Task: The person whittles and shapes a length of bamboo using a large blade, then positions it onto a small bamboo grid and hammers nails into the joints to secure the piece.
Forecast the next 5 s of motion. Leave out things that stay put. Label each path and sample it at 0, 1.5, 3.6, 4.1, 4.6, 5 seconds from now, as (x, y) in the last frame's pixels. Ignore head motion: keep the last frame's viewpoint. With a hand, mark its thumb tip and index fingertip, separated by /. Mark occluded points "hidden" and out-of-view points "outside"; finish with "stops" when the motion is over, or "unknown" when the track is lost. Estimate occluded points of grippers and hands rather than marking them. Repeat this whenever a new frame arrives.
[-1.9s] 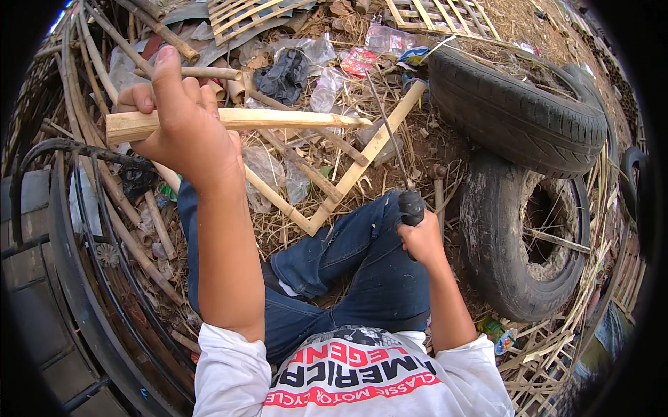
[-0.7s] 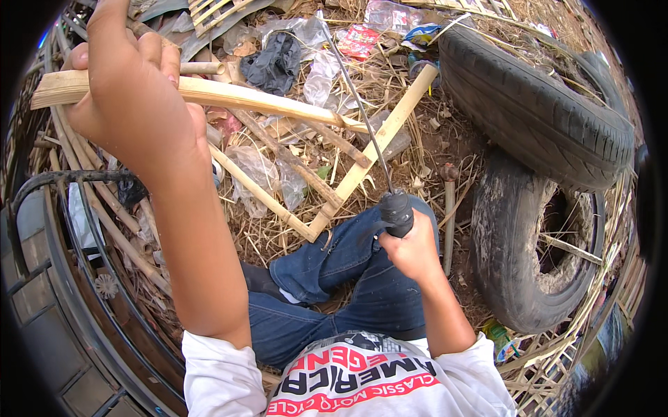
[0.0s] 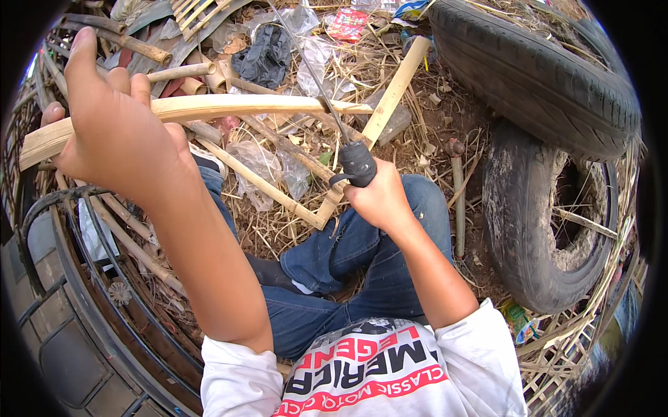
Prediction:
split bamboo slat: (230, 104) (239, 108) hidden (266, 97) (264, 78) (274, 73)
machete with black handle: (329, 104) (340, 110) (364, 102) (354, 107) (376, 100) (369, 93)
left hand: (92, 36)/(69, 101) (80, 66)/(66, 111) unknown
right hand: (351, 183)/(353, 176) (354, 180)/(357, 176) (384, 161)/(385, 162) (389, 167)/(389, 159) (400, 159)/(401, 155) (402, 157)/(404, 154)

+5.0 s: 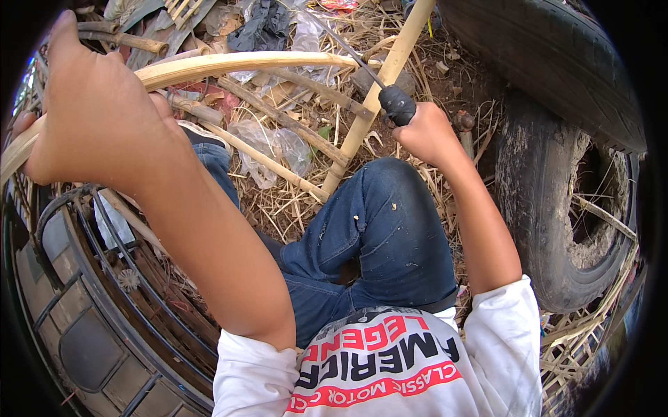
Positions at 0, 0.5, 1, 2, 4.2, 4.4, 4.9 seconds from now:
split bamboo slat: (230, 63) (235, 62) (230, 62) (218, 66) (176, 81) (187, 82) (169, 139)
machete with black handle: (362, 65) (377, 66) (378, 78) (376, 67) (366, 83) (374, 84) (387, 76)
right hand: (402, 133)/(405, 130) (411, 138)/(407, 134) (407, 133)/(410, 131) (403, 132)/(406, 134) (401, 141)/(406, 139) (399, 138)/(401, 140) (423, 162)/(425, 162)

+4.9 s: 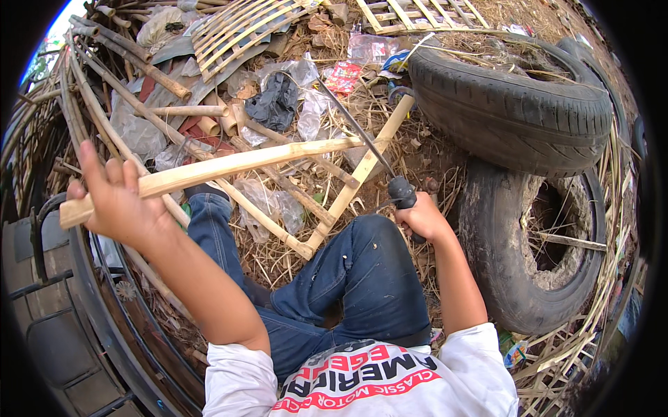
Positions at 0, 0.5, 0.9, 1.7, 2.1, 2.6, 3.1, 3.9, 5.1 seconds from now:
split bamboo slat: (230, 164) (255, 244) (268, 266) (248, 240) (235, 243) (252, 217) (301, 170) (338, 124) (333, 138)
machete with black handle: (374, 151) (419, 144) (467, 149) (510, 221) (555, 253) (541, 251) stops
left hand: (89, 140)/(84, 182) (93, 307)/(114, 313) (116, 315)/(133, 318) (147, 260)/(158, 276) (145, 249)/(156, 265) (150, 180)/(157, 192) (232, 119)/(228, 128) (348, 226)/(340, 210) (331, 208)/(317, 184)
right hand: (398, 217)/(400, 218) (373, 249)/(384, 251) (397, 259)/(405, 264) (506, 314)/(519, 307) (555, 328)/(569, 313) (448, 267)/(467, 223) (420, 244)/(419, 243) (394, 157)/(398, 166) (390, 181)/(383, 159)

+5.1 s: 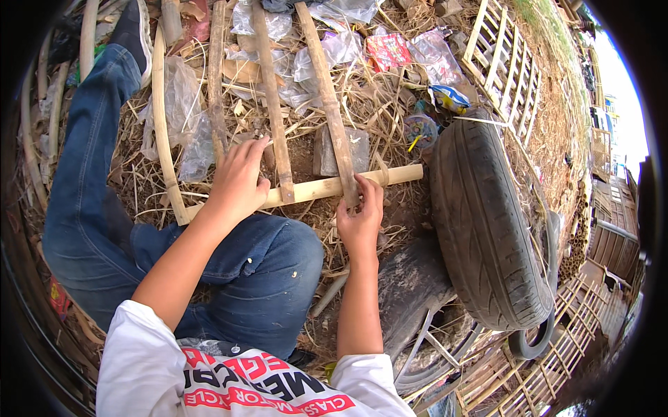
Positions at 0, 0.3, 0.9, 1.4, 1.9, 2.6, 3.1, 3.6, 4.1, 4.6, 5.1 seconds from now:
split bamboo slat: (330, 102) (329, 100) (332, 95) (334, 83) (326, 83) (320, 83) (319, 79) (321, 75) (324, 78) stops
left hand: (261, 178)/(267, 138) (278, 181)/(277, 147) (275, 203)/(262, 189) (273, 201)/(267, 176) (262, 200)/(258, 174) (257, 203)/(255, 175) (242, 196)/(257, 174) (252, 208)/(256, 163) (286, 171)/(266, 132) (283, 169)/(262, 131) (180, 169)/(170, 145)
right hand: (344, 198)/(359, 175) (345, 206)/(364, 187) (350, 199)/(365, 183) (349, 181)/(363, 168) (338, 174)/(352, 165) (329, 176)/(343, 165) (333, 176)/(345, 166) (333, 176)/(347, 167) (333, 175)/(347, 168) (335, 174)/(348, 166) (337, 173)/(351, 164)

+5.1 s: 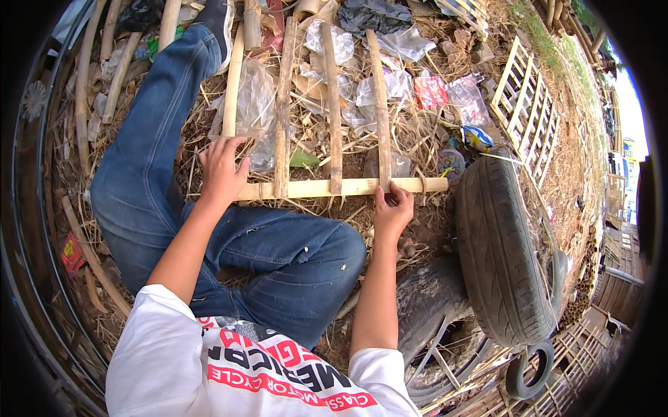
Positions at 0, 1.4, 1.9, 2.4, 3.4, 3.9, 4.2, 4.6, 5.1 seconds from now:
left hand: (245, 160)/(241, 136) (230, 152)/(221, 144) (367, 202)/(379, 143) (356, 196)/(370, 150) (369, 205)/(394, 157) (355, 204)/(392, 163) (353, 206)/(391, 164) (348, 198)/(387, 163) (347, 200)/(387, 164)

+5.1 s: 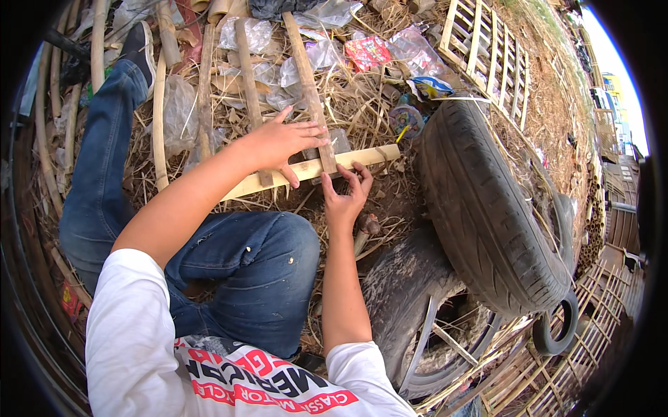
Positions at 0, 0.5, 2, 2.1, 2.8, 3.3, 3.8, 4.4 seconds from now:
split bamboo slat: (309, 89) (311, 86) (311, 86) (311, 86) (311, 86) (312, 83) (312, 97) (327, 150)
left hand: (290, 188)/(325, 139) (269, 205)/(307, 136) (153, 170)/(169, 157) (151, 166)/(166, 153) (321, 155)/(330, 140) (338, 152)/(344, 140) (338, 148)/(336, 136) (333, 142)/(336, 126)
right hand: (322, 175)/(338, 165) (332, 223)/(363, 210) (327, 308)/(332, 305) (327, 307)/(331, 305) (331, 316)/(344, 313) (353, 170)/(373, 164) (370, 207)/(378, 196) (329, 315)/(334, 308)

